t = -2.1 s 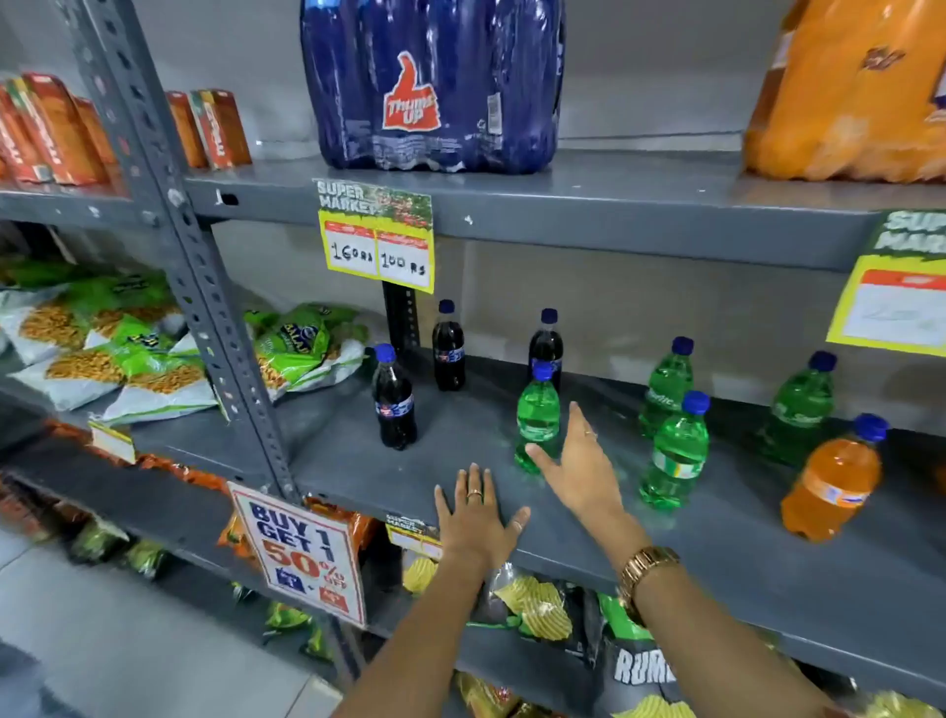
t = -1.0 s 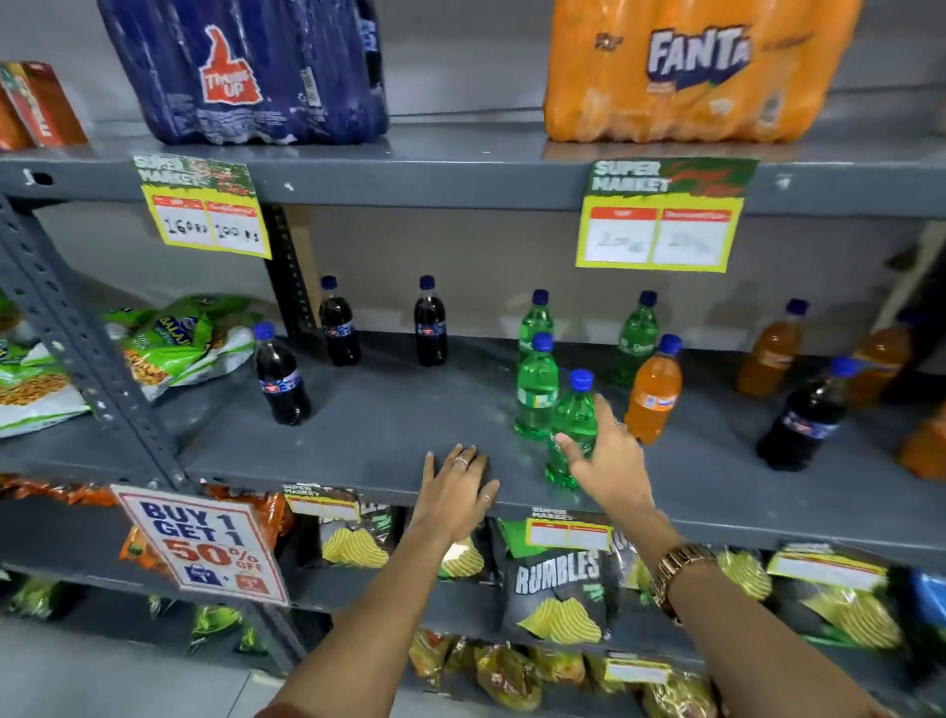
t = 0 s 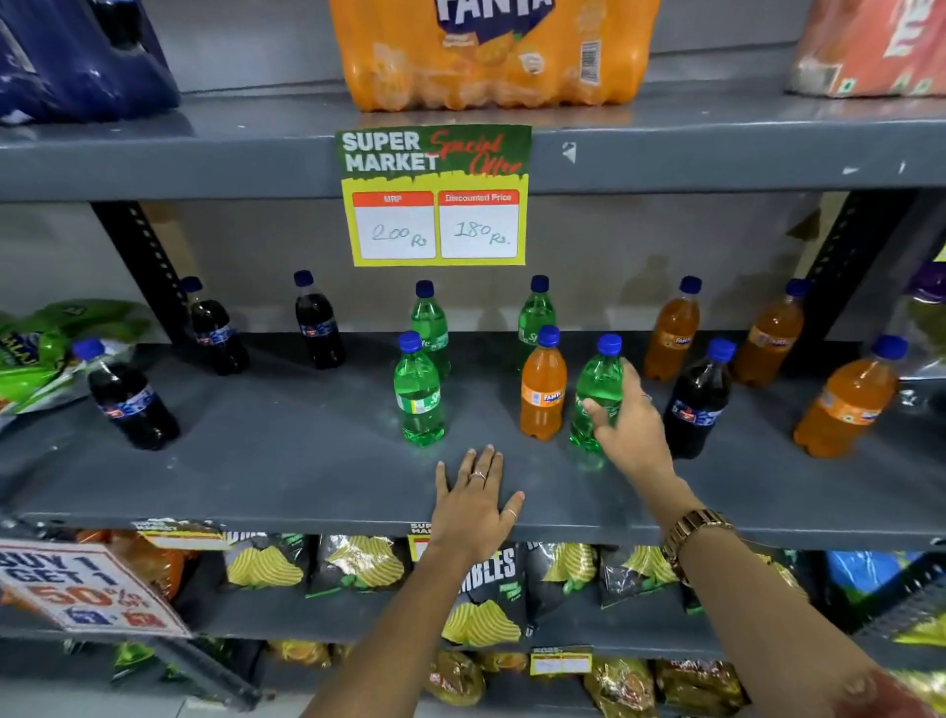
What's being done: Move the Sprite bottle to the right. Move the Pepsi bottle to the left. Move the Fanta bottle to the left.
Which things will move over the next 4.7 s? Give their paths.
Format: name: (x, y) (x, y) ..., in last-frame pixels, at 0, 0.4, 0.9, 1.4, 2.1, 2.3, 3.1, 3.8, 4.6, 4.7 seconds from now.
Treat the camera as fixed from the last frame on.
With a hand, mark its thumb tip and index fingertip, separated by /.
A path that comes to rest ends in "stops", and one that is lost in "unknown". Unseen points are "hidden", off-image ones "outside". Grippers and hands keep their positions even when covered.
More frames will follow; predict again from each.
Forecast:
dark Pepsi bottle: (698, 401) (699, 386) (692, 402) (590, 437) (330, 417) (310, 405) (282, 397) stops
orange Fanta bottle: (542, 386) (542, 386) (542, 386) (542, 386) (542, 386) (542, 386) (542, 386) (539, 384) (635, 440) (676, 435)
left hand: (516, 488)/(495, 446) (515, 487)/(494, 447) (516, 487)/(495, 446) (424, 491)/(410, 457) (301, 505)/(259, 453) (298, 509)/(247, 449) (300, 505)/(277, 457) (431, 502)/(426, 467) (549, 502)/(535, 466) (567, 503)/(550, 467)
right hand: (587, 403)/(623, 361) (677, 404)/(710, 387) (669, 406)/(723, 378) (553, 441)/(605, 400) (302, 432)/(340, 382) (286, 421)/(319, 370) (340, 398)/(355, 383) (529, 392)/(579, 356) (616, 440)/(659, 409) (654, 435)/(700, 408)

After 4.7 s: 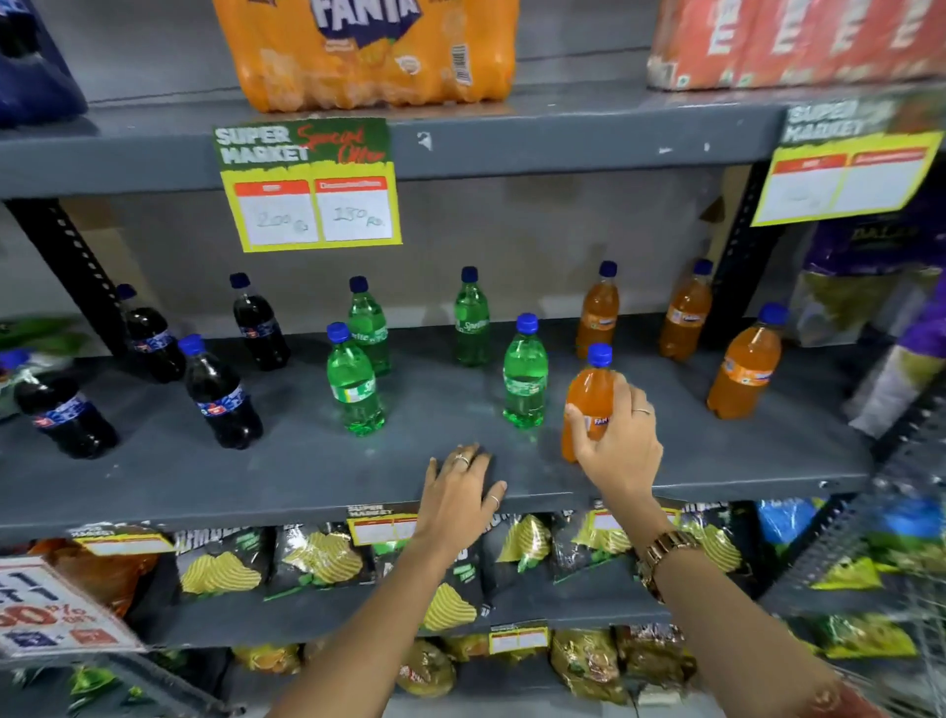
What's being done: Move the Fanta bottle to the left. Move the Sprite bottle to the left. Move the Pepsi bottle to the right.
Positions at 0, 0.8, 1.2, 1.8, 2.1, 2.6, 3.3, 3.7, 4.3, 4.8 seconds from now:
green Sprite bottle: (525, 375) (525, 375) (525, 375) (525, 375) (502, 373) (471, 379) stops
orange Fanta bottle: (590, 404) (631, 369) (631, 371) (622, 367) stops
left hand: (499, 477)/(485, 445) (512, 477)/(495, 441) (511, 476)/(495, 440) (515, 475)/(488, 437) (489, 477)/(444, 438) (458, 483)/(412, 439) stops
right hand: (570, 406)/(612, 378) (604, 398)/(661, 362) (606, 411)/(637, 385) (572, 421)/(585, 401) (497, 415)/(522, 380) (464, 419)/(480, 388) (457, 425)/(486, 386) (473, 421)/(493, 389) (454, 421)/(487, 394) (469, 427)/(482, 396)

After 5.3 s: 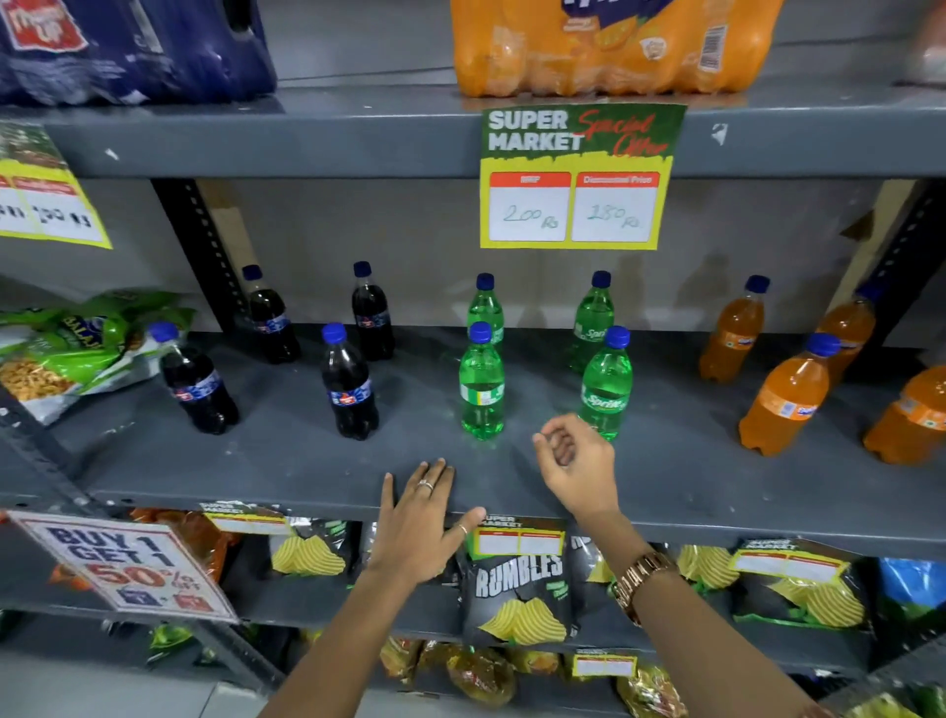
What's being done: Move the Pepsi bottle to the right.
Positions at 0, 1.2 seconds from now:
left hand: (473, 503)/(445, 459) (338, 498)/(307, 455)
right hand: (530, 438)/(537, 437) (342, 433)/(369, 405)

